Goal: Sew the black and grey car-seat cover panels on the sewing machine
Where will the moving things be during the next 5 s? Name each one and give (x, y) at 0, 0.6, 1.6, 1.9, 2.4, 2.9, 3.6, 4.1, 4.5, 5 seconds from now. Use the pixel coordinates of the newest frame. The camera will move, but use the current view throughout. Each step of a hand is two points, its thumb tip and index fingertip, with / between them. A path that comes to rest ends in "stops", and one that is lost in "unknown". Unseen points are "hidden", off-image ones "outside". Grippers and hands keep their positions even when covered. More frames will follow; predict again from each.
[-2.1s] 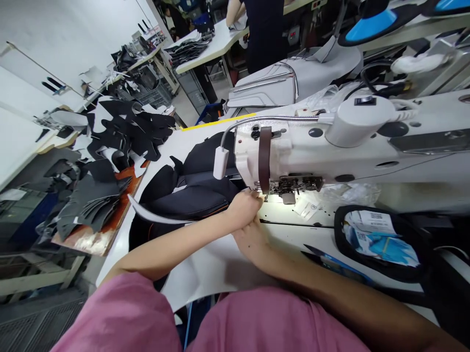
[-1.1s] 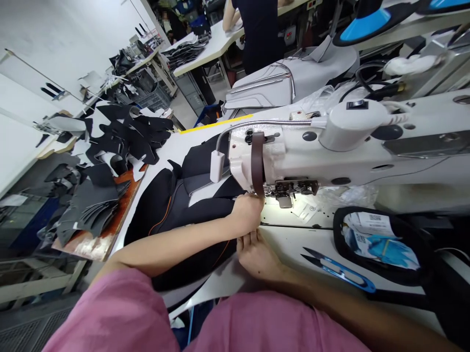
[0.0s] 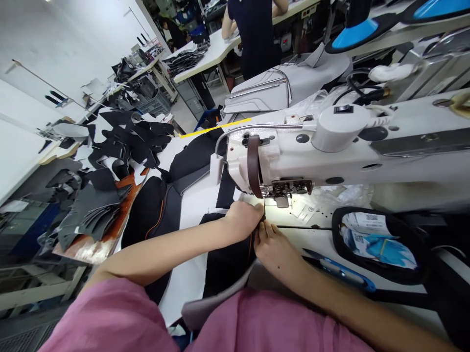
black and grey car-seat cover: (192, 213) (195, 204) (195, 198) (194, 199) (190, 195) (189, 193) (189, 186) (178, 187) (173, 192) (175, 212)
left hand: (251, 220)/(257, 208) (254, 222)/(258, 210) (252, 222)/(257, 215) (255, 221)/(257, 216) (253, 220)/(259, 215) (252, 208)/(256, 212) (254, 200)/(258, 204) (129, 227)/(139, 199) (138, 218)/(146, 216) (177, 167)/(183, 170)
right hand: (263, 238)/(258, 229) (262, 234)/(256, 222) (263, 234)/(256, 221) (250, 246)/(256, 223) (249, 247)/(254, 226) (249, 234)/(252, 213) (254, 227)/(255, 215) (228, 218)/(215, 202) (221, 174)/(223, 159) (228, 216)/(228, 204)

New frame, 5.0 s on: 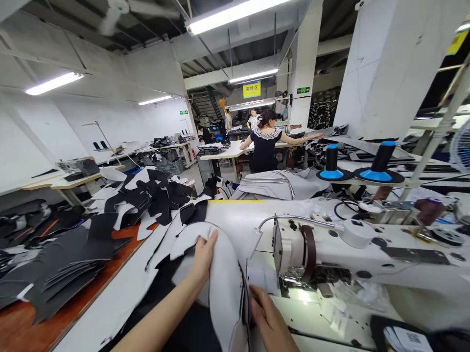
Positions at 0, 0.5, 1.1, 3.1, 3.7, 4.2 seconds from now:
black and grey car-seat cover: (195, 284) (185, 298) (201, 295) (232, 291) (229, 289) (232, 282)
right hand: (251, 303)/(248, 288) (230, 315)/(240, 272) (255, 326)/(251, 293) (310, 327)/(289, 325) (307, 325)/(287, 321) outside/(291, 344)

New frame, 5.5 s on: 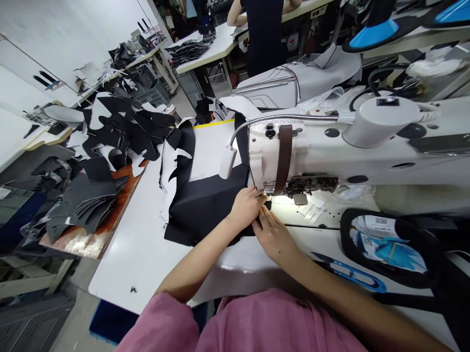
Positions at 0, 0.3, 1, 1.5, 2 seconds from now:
black and grey car-seat cover: (213, 186) (211, 182) (211, 180) (210, 177) (209, 176)
right hand: (261, 225)/(254, 215) (261, 224)/(254, 212) (246, 245)/(245, 228) (245, 243)/(245, 219) (244, 240)/(248, 213)

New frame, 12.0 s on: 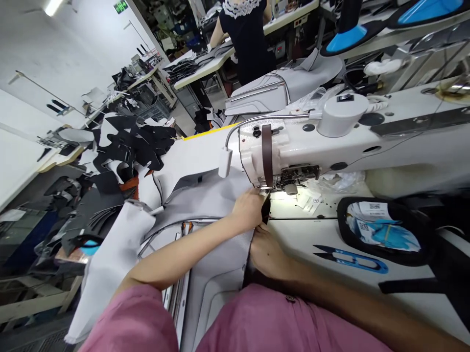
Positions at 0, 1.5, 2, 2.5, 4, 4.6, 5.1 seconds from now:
black and grey car-seat cover: (187, 240) (202, 241) (205, 235) (204, 234) (209, 242) (210, 240) (207, 251)
left hand: (256, 211)/(261, 207) (262, 223)/(267, 207) (263, 215)/(266, 209) (268, 216)/(267, 213) (274, 211)/(270, 209) (272, 212)/(269, 208) (262, 206)/(257, 207)

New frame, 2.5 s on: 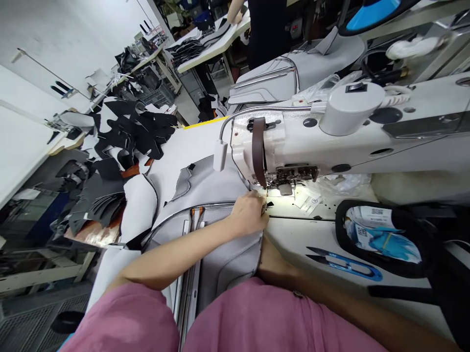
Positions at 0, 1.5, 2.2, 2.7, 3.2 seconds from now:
black and grey car-seat cover: (197, 227) (202, 234) (203, 232) (197, 244) (199, 251)
left hand: (262, 213)/(262, 209) (269, 209)/(266, 206) (267, 209)/(265, 205) (257, 202)/(251, 203) (263, 210)/(267, 202)

